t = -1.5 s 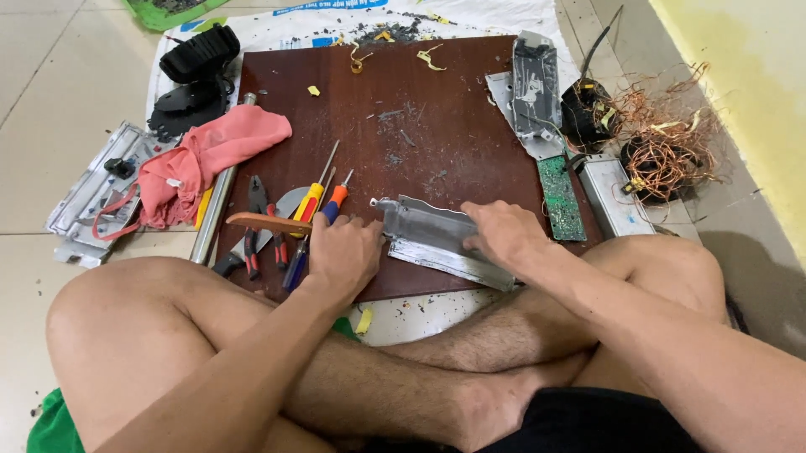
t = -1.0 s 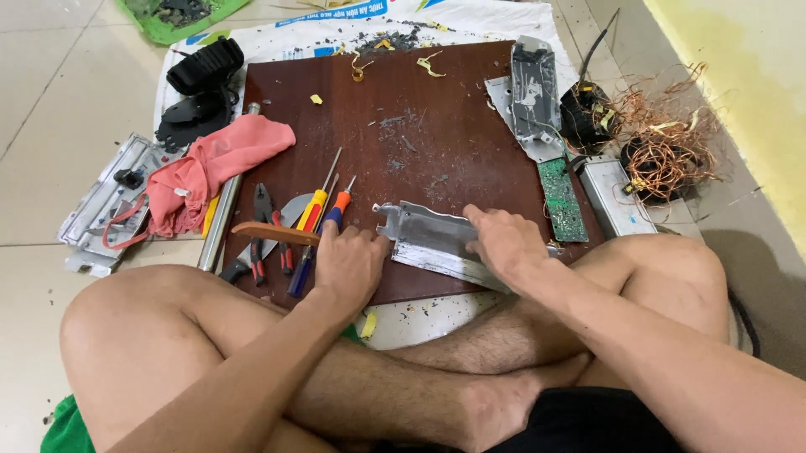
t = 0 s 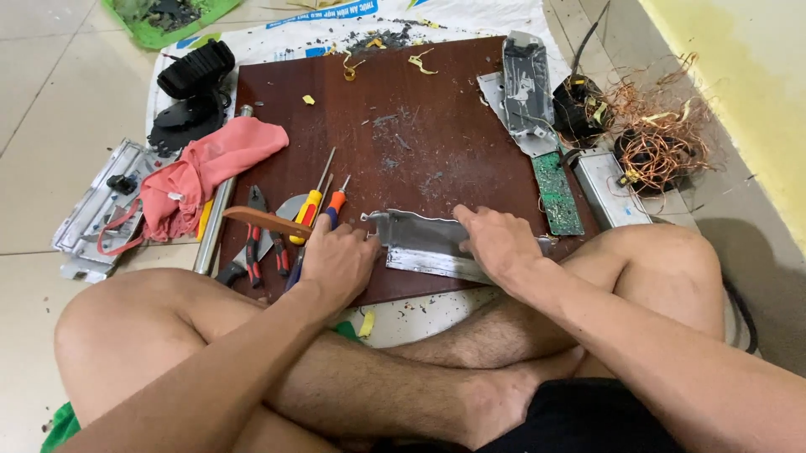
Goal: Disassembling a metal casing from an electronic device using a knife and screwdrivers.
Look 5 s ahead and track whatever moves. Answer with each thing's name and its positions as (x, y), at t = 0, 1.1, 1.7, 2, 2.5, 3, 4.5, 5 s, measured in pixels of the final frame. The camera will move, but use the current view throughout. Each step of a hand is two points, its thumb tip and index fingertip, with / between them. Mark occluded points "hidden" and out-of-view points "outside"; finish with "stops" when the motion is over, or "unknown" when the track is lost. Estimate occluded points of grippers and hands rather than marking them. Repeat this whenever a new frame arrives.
bent silver metal casing: (441, 244) (438, 250) (437, 254) (437, 260) (435, 248) (435, 249) (456, 206) (431, 247)
wooden-handled knife: (295, 229) (292, 241) (289, 248) (288, 258) (282, 257) (285, 258) (379, 211) (323, 286)
left hand: (368, 247)/(365, 252) (374, 258)/(364, 261) (375, 264)/(365, 265) (373, 271)/(360, 275) (362, 257)/(357, 264) (360, 263)/(358, 267) (375, 229)/(383, 248) (411, 226)/(406, 239)
right hand: (468, 247)/(463, 222) (464, 251)/(465, 228) (462, 254)/(464, 233) (462, 255)/(464, 237) (465, 250)/(468, 230) (465, 250)/(468, 230) (472, 205)/(487, 198) (407, 265)/(413, 302)

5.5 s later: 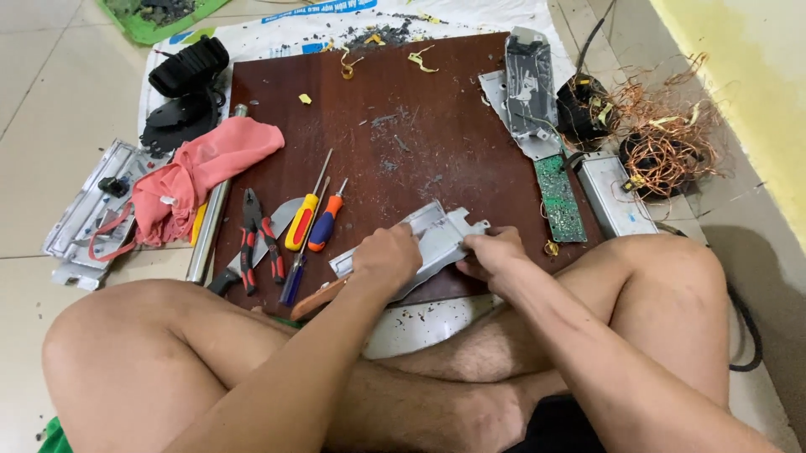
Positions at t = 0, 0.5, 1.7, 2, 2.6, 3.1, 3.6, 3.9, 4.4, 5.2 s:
bent silver metal casing: (428, 245) (432, 274) (439, 279) (440, 278) (439, 277) (435, 275) (437, 281) stops
wooden-handled knife: (330, 292) (315, 302) (357, 265) (356, 263) (351, 285) (344, 294) (352, 271) stops
left hand: (411, 240)/(403, 245) (421, 262)/(417, 268) (438, 255)/(432, 258) (438, 257)/(432, 259) (433, 251)/(430, 254) (421, 253)/(419, 251) (432, 256)/(428, 258) stops
right hand: (464, 245)/(487, 236) (453, 306)/(469, 252) (454, 293)/(462, 279) (454, 294)/(461, 279) (453, 297)/(461, 279) (466, 249)/(484, 245) (461, 266)/(472, 277) (461, 264)/(475, 273) (464, 259)/(476, 263) (464, 259)/(474, 263)

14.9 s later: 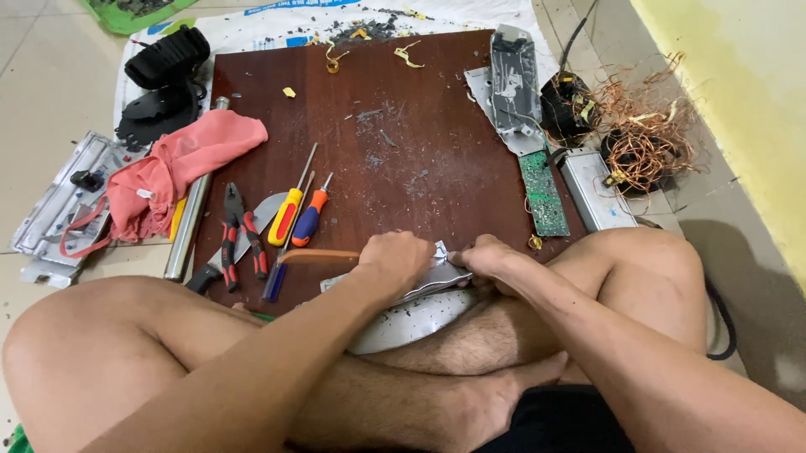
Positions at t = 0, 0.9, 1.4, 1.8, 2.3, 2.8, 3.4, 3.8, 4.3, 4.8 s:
bent silver metal casing: (428, 278) (424, 276) (424, 274) (425, 275) (423, 276) (422, 277) (422, 277) (422, 234) (375, 235) (376, 230)
wooden-handled knife: (344, 255) (338, 258) (338, 260) (340, 264) (341, 254) (339, 257) (324, 264) (315, 261) (334, 302) (332, 301)
left hand: (422, 260)/(414, 264) (404, 257)/(407, 261) (408, 255)/(410, 261) (421, 255)/(412, 260) (419, 260)/(411, 260) (412, 254)/(410, 258) (409, 262)/(401, 266) (406, 231)/(399, 230) (395, 268)/(391, 267) (392, 262)/(388, 264)
right hand: (457, 258)/(464, 270) (456, 256)/(462, 268) (455, 258)/(464, 268) (453, 260)/(460, 271) (454, 259)/(460, 272) (456, 260)/(461, 273) (458, 255)/(469, 264) (472, 237)/(481, 233) (440, 262)/(459, 256) (432, 270)/(453, 264)

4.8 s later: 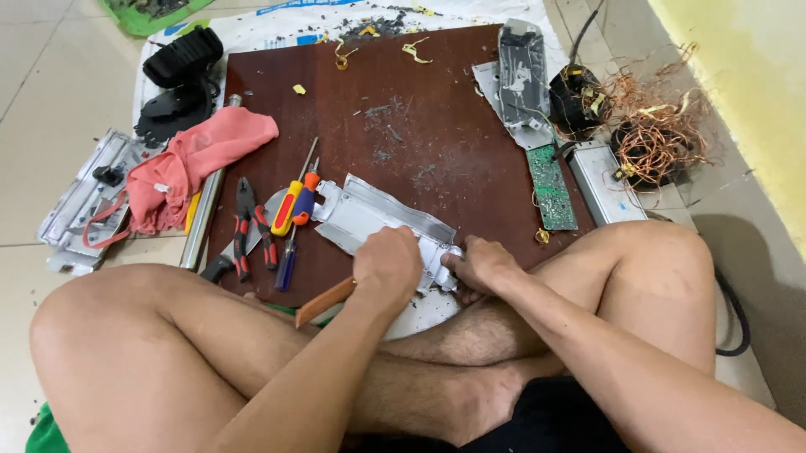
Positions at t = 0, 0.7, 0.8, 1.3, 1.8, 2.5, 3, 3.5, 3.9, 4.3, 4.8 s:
bent silver metal casing: (384, 224) (383, 225) (384, 222) (389, 219) (433, 185) (426, 194) (418, 191) (411, 199) (410, 230) (406, 242) (409, 245)
wooden-handled knife: (340, 291) (347, 290) (338, 288) (327, 272) hidden hidden (309, 244) stops
orange and blue screwdriver: (307, 193) (307, 193) (307, 193) (307, 193) (307, 193) (361, 167) (422, 215) (421, 223) (420, 233) (404, 225) (417, 233)
left hand: (400, 254)/(396, 257) (408, 262)/(406, 265) (394, 253)/(393, 259) (391, 250)/(389, 252) (314, 213)/(305, 218) (357, 196)/(352, 192) (422, 221)/(422, 217) (412, 241)/(433, 237) (405, 244)/(423, 233) (393, 228)/(412, 227) (410, 232)/(429, 235)
right hand: (439, 263)/(460, 258) (439, 265)/(462, 260) (438, 266)/(461, 260) (447, 255)/(464, 249) (469, 243)/(493, 233) (461, 252)/(485, 231) (461, 235)/(472, 220) (464, 242)/(470, 230) (461, 246)/(464, 230) stops

